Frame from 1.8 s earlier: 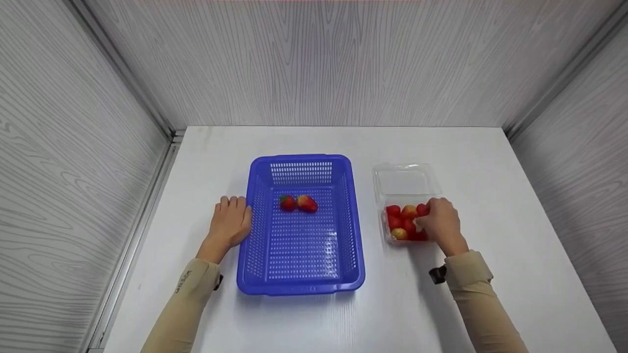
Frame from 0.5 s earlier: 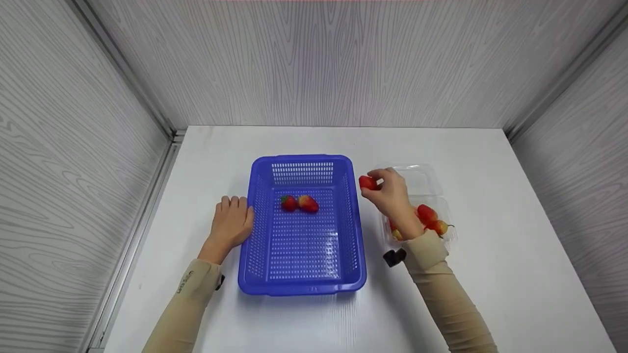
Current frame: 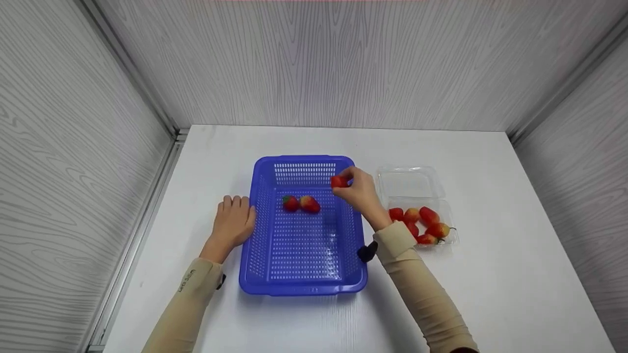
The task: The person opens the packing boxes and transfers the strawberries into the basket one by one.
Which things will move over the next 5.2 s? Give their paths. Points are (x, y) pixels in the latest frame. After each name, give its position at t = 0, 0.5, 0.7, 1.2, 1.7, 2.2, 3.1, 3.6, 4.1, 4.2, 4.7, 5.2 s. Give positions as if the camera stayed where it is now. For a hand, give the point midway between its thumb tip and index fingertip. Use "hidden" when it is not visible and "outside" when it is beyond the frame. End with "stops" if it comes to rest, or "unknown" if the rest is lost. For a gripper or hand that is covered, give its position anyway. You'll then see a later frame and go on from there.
small red strawberry: (339, 182) (324, 187) (323, 190) (322, 199) stops
small round red strawberry: (412, 228) (412, 228) (412, 228) (412, 228) (412, 228) (412, 228) (412, 228) (411, 226) (409, 224) (409, 223) (411, 221) (400, 205)
right hand: (333, 179) (318, 185) (321, 191) (319, 193) (320, 196) (323, 184) (398, 180) (403, 214) (401, 220) (402, 221) (402, 219) (391, 201)

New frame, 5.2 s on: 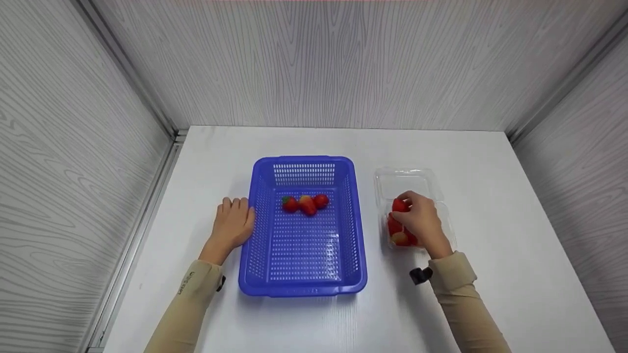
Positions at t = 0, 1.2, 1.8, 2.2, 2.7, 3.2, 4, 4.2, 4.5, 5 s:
small round red strawberry: (399, 205) (308, 204) (295, 214) (289, 219) (285, 219) (285, 223) stops
right hand: (391, 202) (303, 203) (293, 211) (287, 215) (287, 216) (294, 217) (296, 216) (297, 216) (303, 212) (343, 185)

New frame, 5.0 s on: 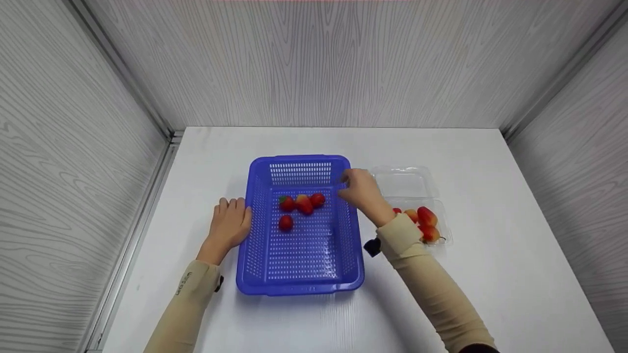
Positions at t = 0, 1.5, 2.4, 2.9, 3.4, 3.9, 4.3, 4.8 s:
small red strawberry: (396, 211) (396, 211) (384, 213) (387, 214) (384, 201) (352, 190) (320, 198) (312, 207)
right hand: (339, 183) (384, 209) (380, 209) (383, 209) (378, 198) (344, 187) (314, 195) (307, 212)

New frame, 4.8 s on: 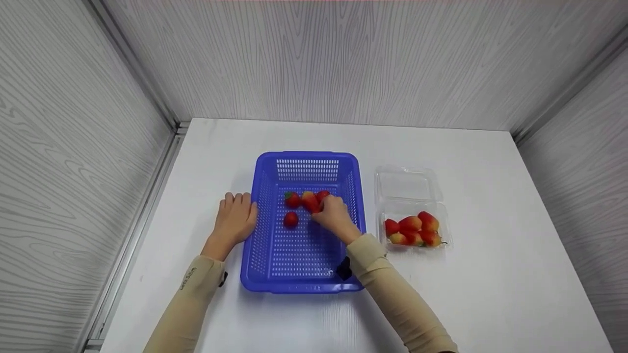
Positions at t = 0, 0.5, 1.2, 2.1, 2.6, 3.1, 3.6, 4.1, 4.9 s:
small red strawberry: (319, 205) (311, 213) (309, 216) stops
small red strawberry: (391, 227) (391, 227) (391, 227) (391, 227) (391, 227) (391, 224) (395, 219) (396, 206) (342, 197)
right hand: (313, 210) (304, 210) (304, 213) (367, 180) (388, 216) (385, 223) (388, 217) (389, 200) (335, 194)

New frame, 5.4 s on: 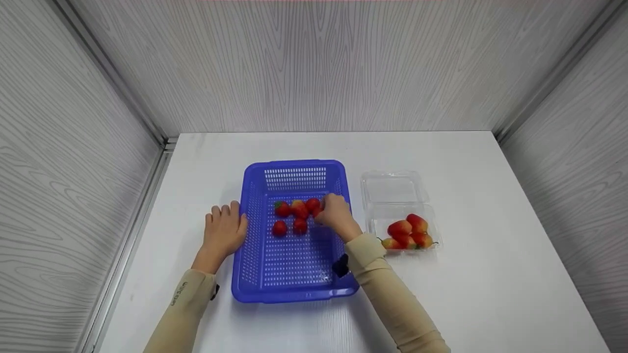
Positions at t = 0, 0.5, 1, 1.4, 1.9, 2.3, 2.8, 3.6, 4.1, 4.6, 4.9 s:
small red strawberry: (318, 213) (316, 225) stops
red and yellow strawberry with stem: (392, 243) (392, 243) (392, 243) (392, 243) (392, 243) (392, 243) (392, 243) (389, 243) (388, 241) (388, 235) (389, 229)
right hand: (316, 211) (314, 216) (306, 218) (311, 218) (319, 199) (354, 194) (391, 228) (383, 235) (380, 236) (380, 232) (379, 225)

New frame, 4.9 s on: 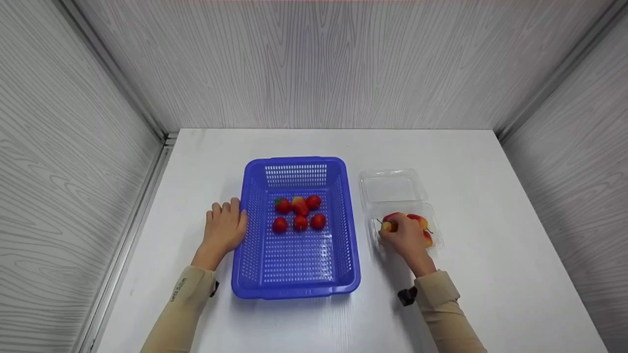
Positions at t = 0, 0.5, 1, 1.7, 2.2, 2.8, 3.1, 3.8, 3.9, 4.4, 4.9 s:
red and yellow strawberry with stem: (390, 227) (374, 210) (328, 204) (289, 230) (288, 244) stops
right hand: (379, 223) (361, 206) (317, 201) (279, 221) (277, 231) (275, 230) (278, 229) (300, 205) (310, 199) (374, 197) (386, 216)

